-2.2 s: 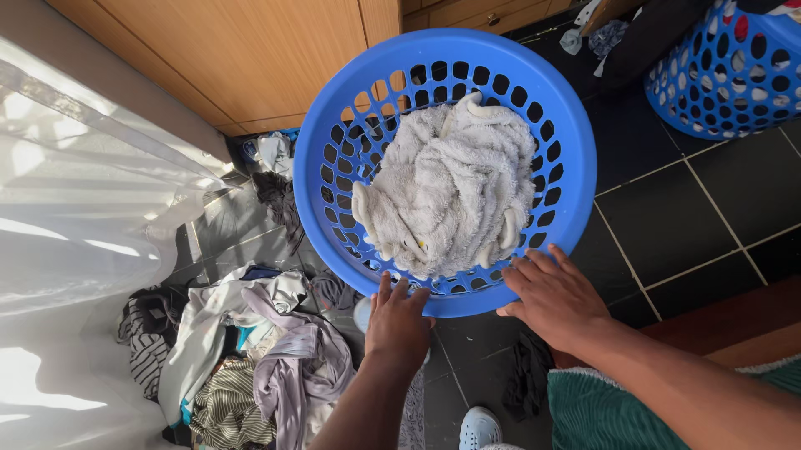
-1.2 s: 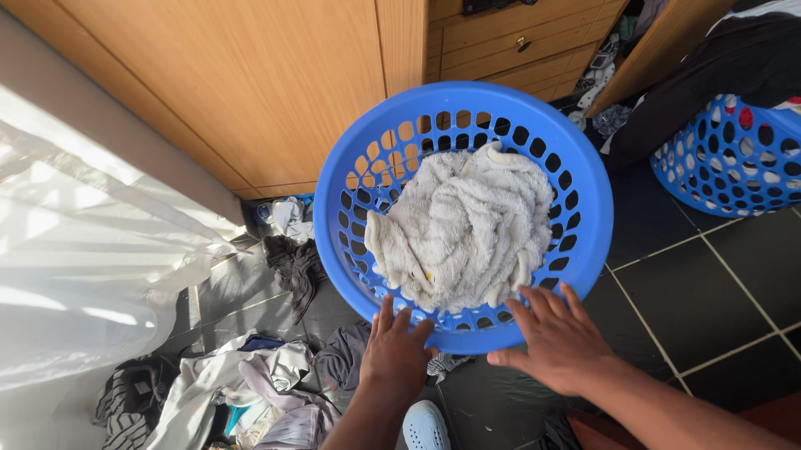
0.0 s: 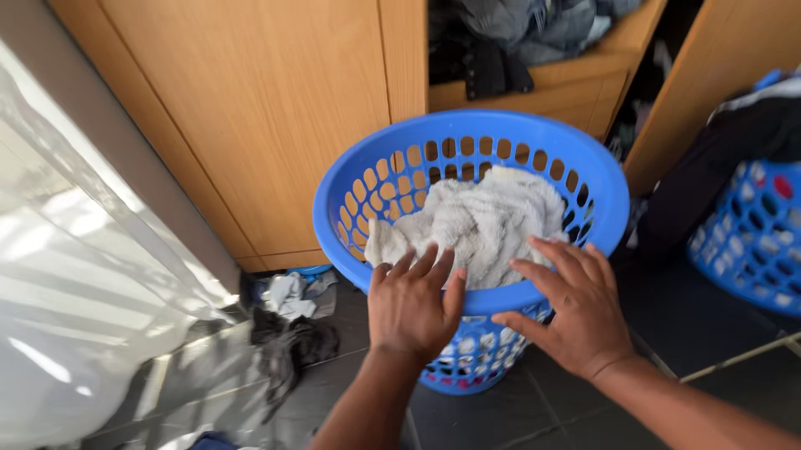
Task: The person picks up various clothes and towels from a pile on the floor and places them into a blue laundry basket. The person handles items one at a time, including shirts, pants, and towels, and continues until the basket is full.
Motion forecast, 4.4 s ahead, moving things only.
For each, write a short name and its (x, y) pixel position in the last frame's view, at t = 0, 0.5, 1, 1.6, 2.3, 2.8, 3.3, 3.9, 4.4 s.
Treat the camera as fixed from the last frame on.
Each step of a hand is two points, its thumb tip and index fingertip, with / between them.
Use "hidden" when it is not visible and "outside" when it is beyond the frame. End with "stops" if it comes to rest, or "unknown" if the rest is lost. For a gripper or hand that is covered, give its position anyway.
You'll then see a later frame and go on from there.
lilac garment: outside outside outside outside outside outside outside (326, 449) (349, 439)
left hand: (461, 276)/(449, 252) (460, 261)/(446, 224) (462, 252)/(449, 219) (436, 256)/(402, 233) outside outside outside outside outside
right hand: (497, 327)/(517, 270) (509, 308)/(531, 265) (515, 299)/(538, 258) (498, 307)/(517, 237) outside outside outside outside outside

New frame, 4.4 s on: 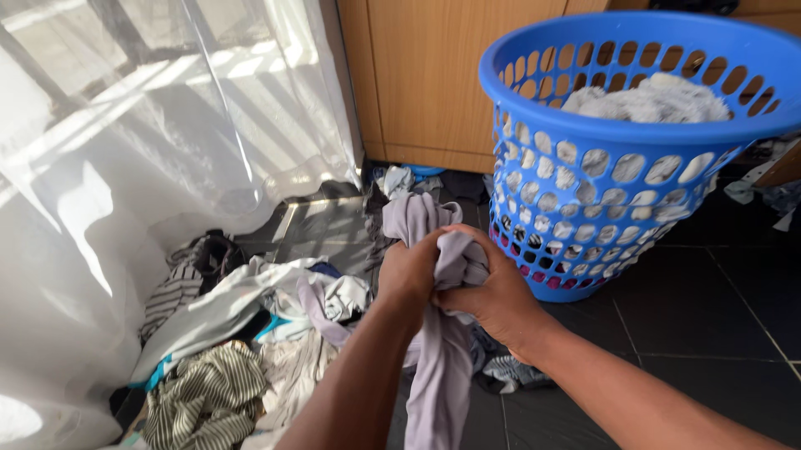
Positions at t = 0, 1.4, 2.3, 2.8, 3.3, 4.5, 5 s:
lilac garment: (441, 281) (624, 105) (550, 155) (449, 158) (441, 166) (529, 170) (586, 142)
left hand: (443, 230)/(441, 247) (698, 120)/(688, 32) (599, 177)/(608, 158) (448, 197)/(470, 179) (425, 130)/(392, 117) (517, 149)/(478, 139) (483, 134)/(475, 131)
right hand: (436, 302)/(444, 230) (657, 155)/(694, 114) (680, 178)/(664, 158) (514, 172)/(510, 178) (516, 153)/(498, 121) (562, 106)/(559, 101) (500, 169)/(479, 103)

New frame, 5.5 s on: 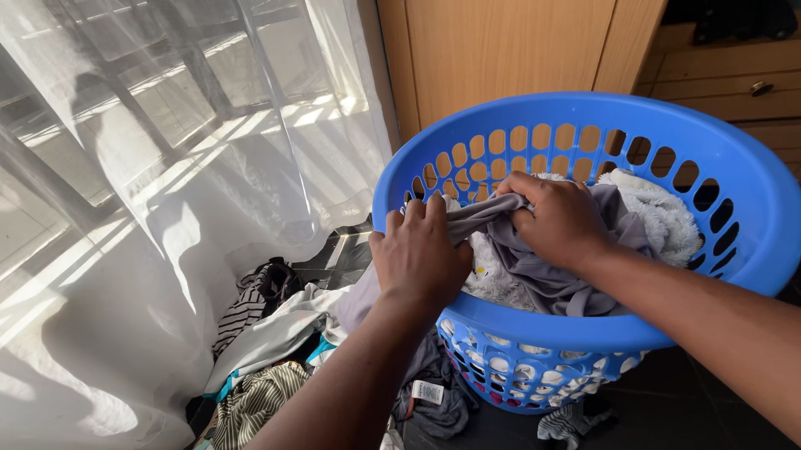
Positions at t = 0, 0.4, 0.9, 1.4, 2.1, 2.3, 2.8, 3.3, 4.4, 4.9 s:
lilac garment: (532, 250) (537, 234) (534, 226) (576, 224) (493, 237) stops
left hand: (462, 242)/(439, 208) (452, 222)/(454, 209) (434, 198)/(430, 181) (482, 237)/(479, 240) (326, 324)/(310, 297) (264, 425)/(238, 393) outside outside outside outside/(212, 394)
right hand: (518, 208)/(504, 194) (490, 219)/(475, 169) (519, 190)/(525, 147) (492, 264)/(473, 231) (267, 347)/(250, 309) outside/(214, 399) outside outside outside/(193, 437) (273, 407)/(295, 364)

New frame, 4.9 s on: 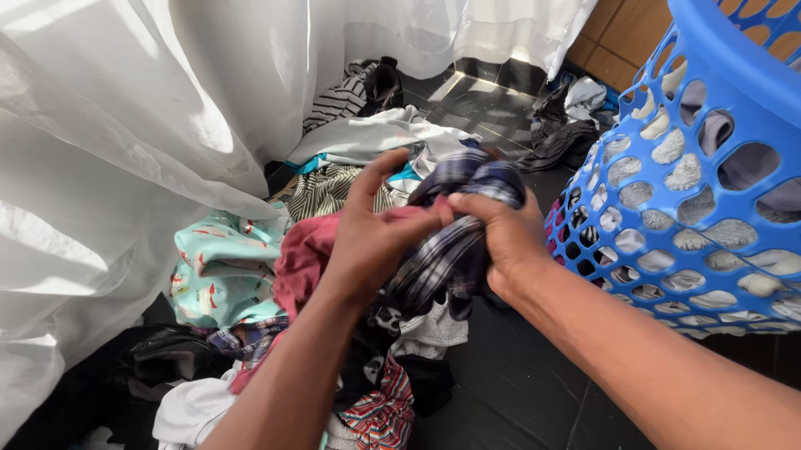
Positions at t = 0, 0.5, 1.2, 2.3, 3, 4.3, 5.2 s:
bunch of plaid, maroon and black panda-print clothes: (413, 244) (507, 175) outside outside outside outside outside
left hand: (448, 232)/(398, 158) (467, 162)/(443, 104) outside (673, 94)/(646, 9) outside (767, 111)/(774, 46) (794, 93)/(777, 48)
right hand: (459, 198)/(479, 175) (572, 99)/(522, 106) outside (758, 174)/(763, 118) (760, 127)/outside (760, 145)/outside (740, 189)/(782, 134)

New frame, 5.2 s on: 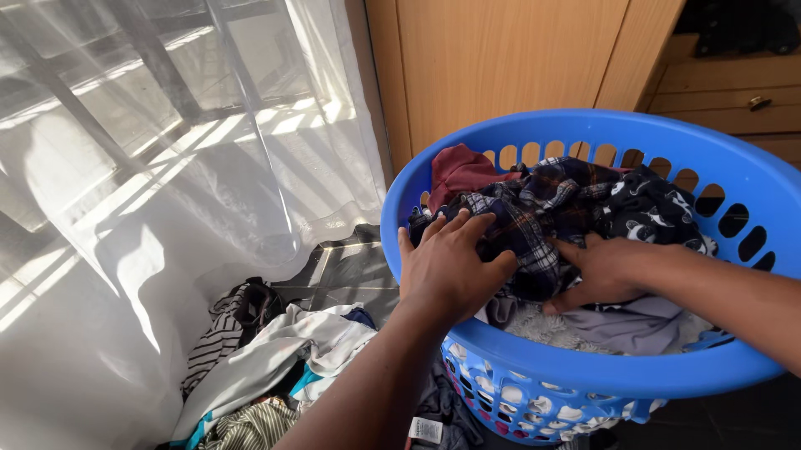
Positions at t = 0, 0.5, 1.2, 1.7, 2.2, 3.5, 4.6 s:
bunch of plaid, maroon and black panda-print clothes: (551, 219) (572, 226) (555, 223) (553, 215) (528, 160) stops
left hand: (511, 261)/(486, 214) (505, 259)/(481, 214) (502, 275)/(484, 252) (479, 238)/(473, 247) (427, 371)/(413, 319) outside outside
right hand: (549, 313)/(556, 233) (542, 339)/(525, 314) (555, 312)/(557, 229) (553, 289)/(555, 210) (392, 330)/(369, 323) outside outside

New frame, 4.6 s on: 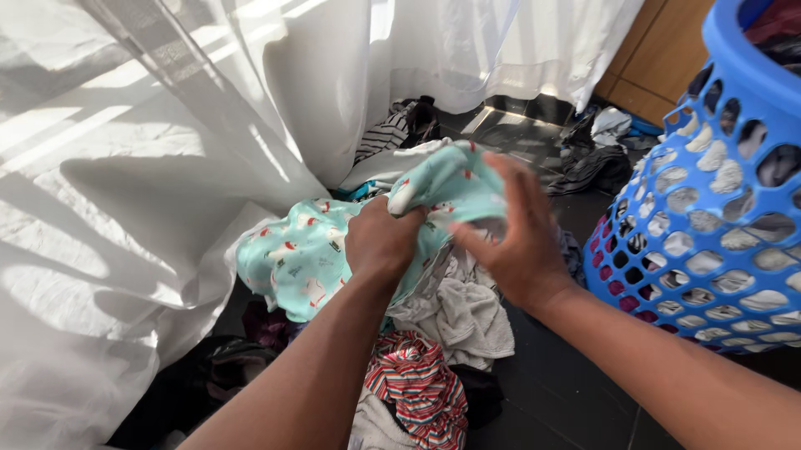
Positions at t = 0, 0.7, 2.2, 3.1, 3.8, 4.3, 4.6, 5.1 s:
mint green printed garment: (369, 238) (531, 166) (542, 133) (653, 39) outside outside outside (798, 104)
left hand: (426, 212)/(404, 214) (586, 101)/(532, 57) (541, 57)/(462, 76) outside outside outside outside (738, 135)/(740, 89)
right hand: (460, 232)/(494, 166) (588, 104)/(629, 54) (600, 124)/(638, 45) (733, 85)/outside outside outside outside (753, 147)/outside

